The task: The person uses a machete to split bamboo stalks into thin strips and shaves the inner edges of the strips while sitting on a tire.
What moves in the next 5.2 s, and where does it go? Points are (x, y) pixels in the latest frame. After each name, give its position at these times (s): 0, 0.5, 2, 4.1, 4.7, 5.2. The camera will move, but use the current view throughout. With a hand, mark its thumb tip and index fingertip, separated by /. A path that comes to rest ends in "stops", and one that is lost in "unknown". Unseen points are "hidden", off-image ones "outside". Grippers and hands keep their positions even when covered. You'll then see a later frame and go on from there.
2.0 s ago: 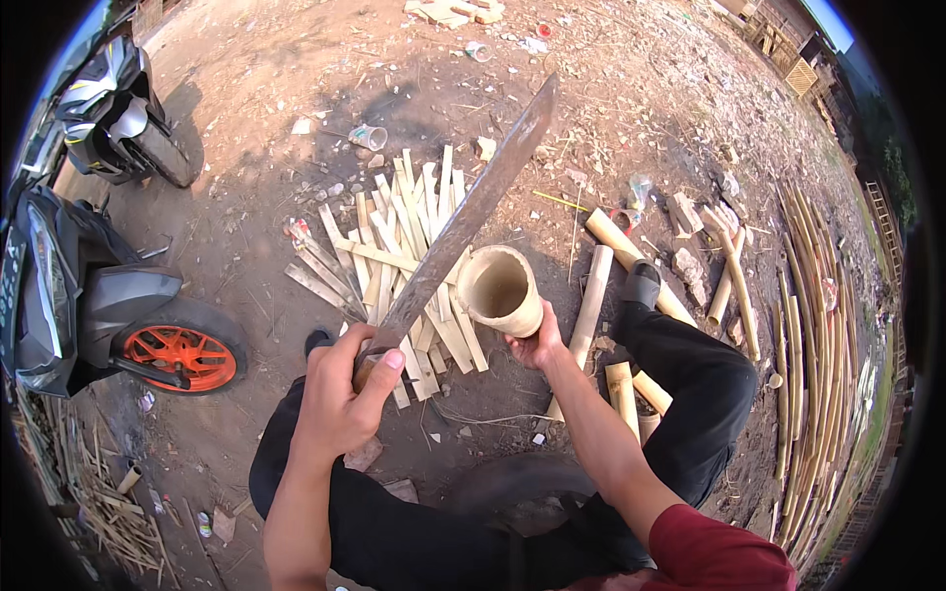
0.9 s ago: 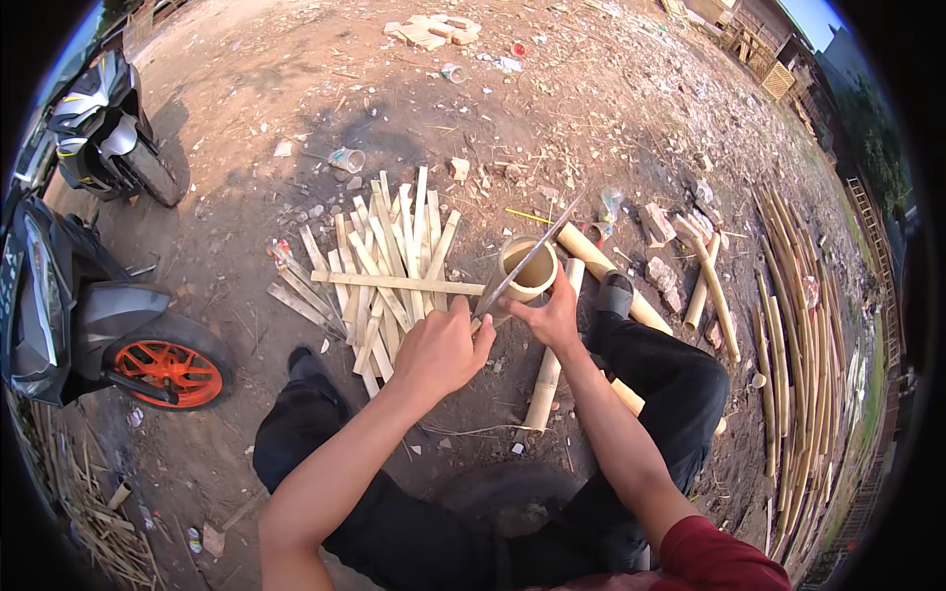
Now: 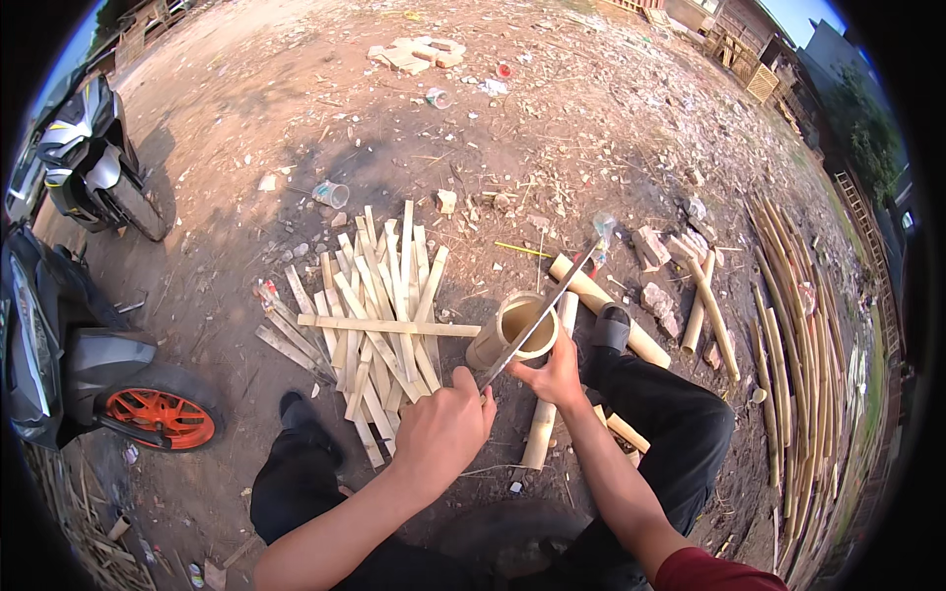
machete: (535, 321) (539, 322) (514, 300) (518, 290) (496, 305) (513, 303)
thick long bamboo section: (609, 310) (609, 310) (609, 310) hidden hidden (860, 237)
slim pale bamboo pole: (551, 399) (551, 399) (543, 373) (546, 393) stops
left hand: (490, 395)/(459, 402) (488, 404)/(456, 410) (475, 370)/(443, 377) (463, 351)/(452, 343) (436, 370)/(435, 359) (454, 354)/(451, 349)
right hand: (503, 365)/(525, 309) (503, 369)/(530, 309) (507, 423)/(511, 423) unknown

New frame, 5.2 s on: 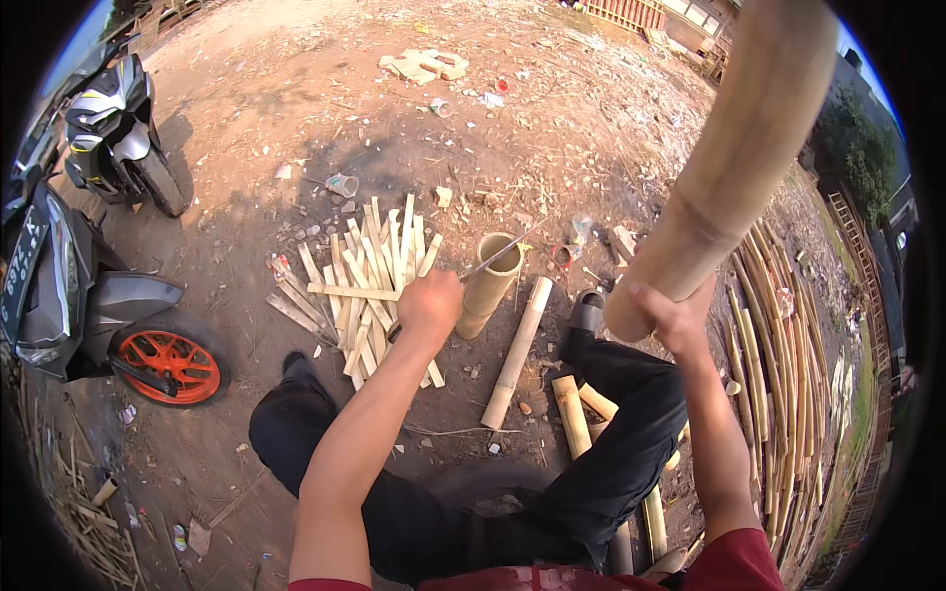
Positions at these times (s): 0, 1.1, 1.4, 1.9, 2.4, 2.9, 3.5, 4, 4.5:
machete: (492, 259) (476, 263) (507, 263) (482, 271) (482, 268) (479, 274) (488, 278) (504, 283) (503, 289)
wide hollow bamboo tube: (488, 285) (488, 285) (488, 285) (488, 285) (488, 285) (495, 283) (508, 273) stops
thick long bamboo section: (732, 170) (554, 241) (652, 188) (638, 210) (631, 139) (677, 83) (628, 104) (522, 152) (520, 182)
left hand: (445, 296)/(442, 293) (441, 279)/(439, 278) (469, 292)/(462, 283) (454, 309)/(437, 299) (446, 304)/(432, 299) (443, 301)/(439, 299) (461, 298)/(454, 295) (482, 298)/(476, 298) (485, 311)/(474, 305)
right hand: (644, 310)/(653, 263) (578, 340)/(581, 322) (587, 333)/(611, 300) (587, 354)/(616, 328) (585, 280)/(612, 240) (621, 200)/(645, 165) (578, 212)/(622, 181) (535, 258)/(574, 224) (547, 293)/(573, 256)

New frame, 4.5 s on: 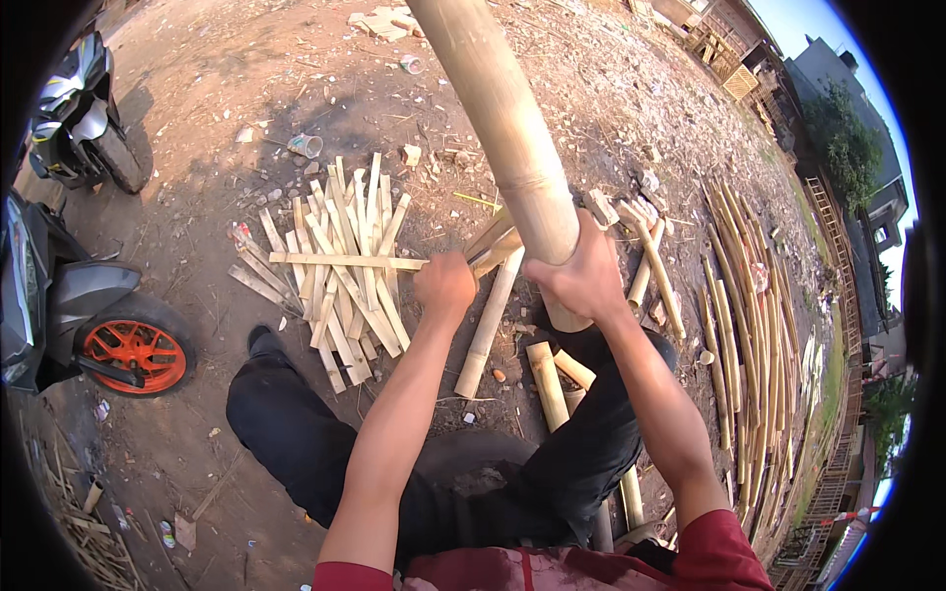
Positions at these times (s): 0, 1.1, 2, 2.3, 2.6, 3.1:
machete: (483, 254) (439, 253) (440, 239) (456, 239) (475, 240) (484, 244)
wide hollow bamboo tube: (495, 241) (472, 237) (470, 222) (482, 220) (489, 223) (499, 221)
thick long bamboo section: (510, 140) (535, 202) (572, 160) (785, 107) (529, 157) (526, 135)
left hand: (464, 278)/(452, 271) (419, 275)/(402, 271) (420, 264)/(407, 260) (440, 264)/(426, 262) (456, 263)/(451, 261) (477, 275)/(458, 269)
right hand: (537, 264)/(566, 224) (555, 302)/(564, 266) (593, 260)/(610, 221) (796, 84)/(796, 60) (537, 271)/(564, 236) (528, 240)/(551, 206)

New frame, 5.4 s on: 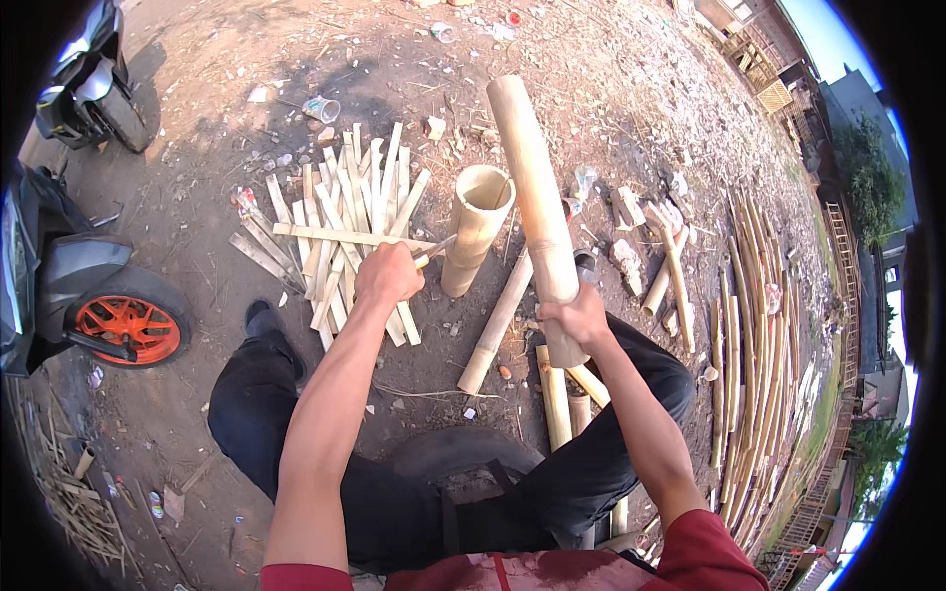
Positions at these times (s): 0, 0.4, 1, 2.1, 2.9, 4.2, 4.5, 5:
machete: (443, 244) (424, 261) (432, 261) (426, 256) (434, 251) (437, 249) (459, 246) (463, 246)
wide hollow bamboo tube: (475, 230) (458, 235) (468, 230) (459, 219) (472, 220) (476, 219) (502, 215) (521, 207)
thick long bamboo section: (538, 214) (774, 153) (782, 127) (543, 167) (816, 162) (535, 157) (630, 135) (482, 212)
left hand: (404, 281)/(390, 274) (402, 291)/(387, 288) (415, 292)/(401, 288) (412, 280)/(401, 273) (422, 276)/(409, 265) (420, 269)/(410, 259) (446, 269)/(431, 257) (437, 266)/(433, 262)
right hand: (532, 299)/(561, 256) (777, 126)/(782, 105) (773, 104)/(780, 90) (563, 259)/(577, 225) (724, 218)/(753, 171) (539, 278)/(557, 231) (579, 249)/(612, 203) (556, 312)/(580, 271)

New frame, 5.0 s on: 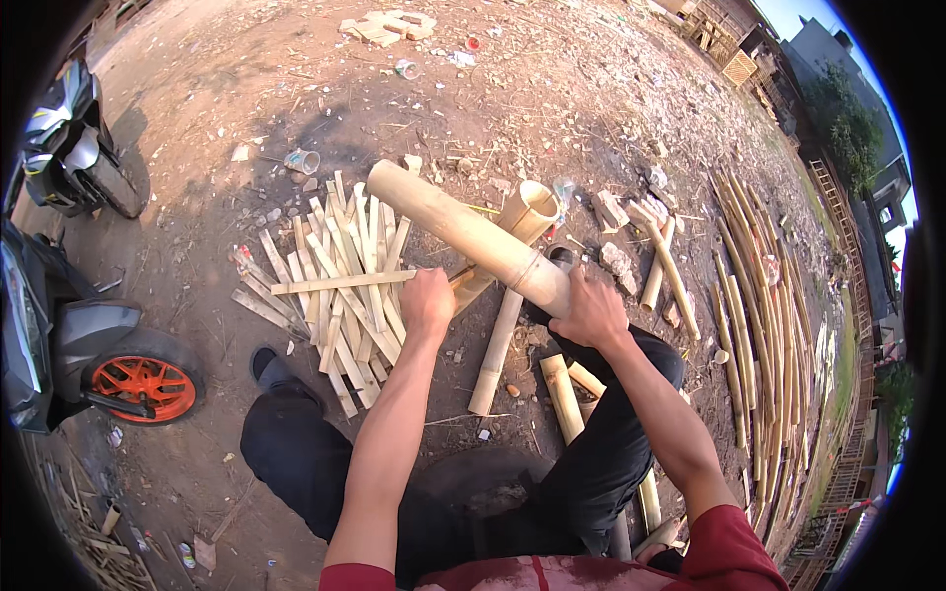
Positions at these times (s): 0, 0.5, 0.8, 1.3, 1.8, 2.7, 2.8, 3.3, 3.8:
machete: (464, 273) (481, 266) (456, 265) (447, 276) (434, 295) (440, 292) (425, 302) (447, 287) (440, 298)
wide hollow bamboo tube: (514, 229) (530, 225) (478, 263) (473, 267) (495, 243) (499, 229) (479, 240) (510, 224) (482, 251)
thick long bamboo section: (477, 239) (497, 214) (501, 155) (505, 142) (461, 275) (441, 219) (430, 286) (464, 224) (585, 192)
left hand: (441, 295)/(437, 292) (458, 288)/(452, 284) (440, 284)/(431, 281) (431, 301)/(415, 292) (414, 319)/(405, 311) (424, 308)/(418, 305) (417, 307)/(412, 305) (430, 300)/(430, 303) (425, 312)/(421, 308)
right hand: (559, 325)/(577, 283) (561, 304)/(585, 271) (539, 282)/(567, 235) (520, 253)/(537, 197) (496, 370)/(512, 330) (488, 350)/(505, 309) (479, 370)/(492, 336) (494, 346)/(513, 310) (506, 297)/(521, 259)

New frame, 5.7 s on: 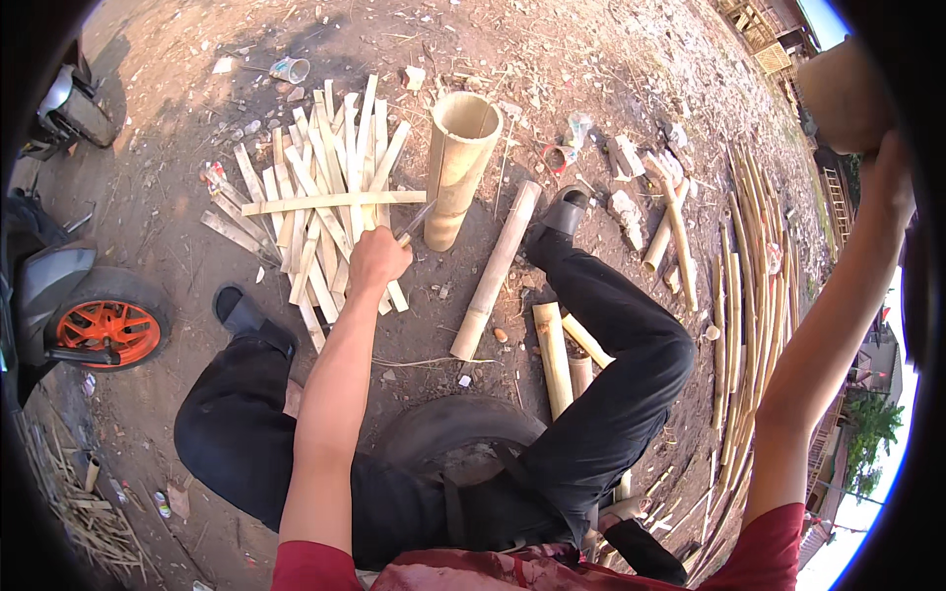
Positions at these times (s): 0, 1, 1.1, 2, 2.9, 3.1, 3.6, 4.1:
machete: (418, 220) (439, 221) (436, 214) (480, 231) (444, 208) (406, 221) (390, 215) (390, 205)
wide hollow bamboo tube: (457, 168) (451, 148) (431, 148) (495, 150) (483, 156) (470, 176) (442, 175) (441, 161)
thick long bamboo section: hidden (653, 129) (567, 170) (576, 222) (591, 206) (572, 186) (733, 133) (516, 175)
left hand: (402, 249)/(384, 248) (447, 249)/(439, 254) (452, 248)/(446, 252) (477, 227)/(489, 248) (439, 240)/(421, 239) (393, 244)/(378, 239) (375, 239)/(361, 231) (373, 235)/(362, 226)

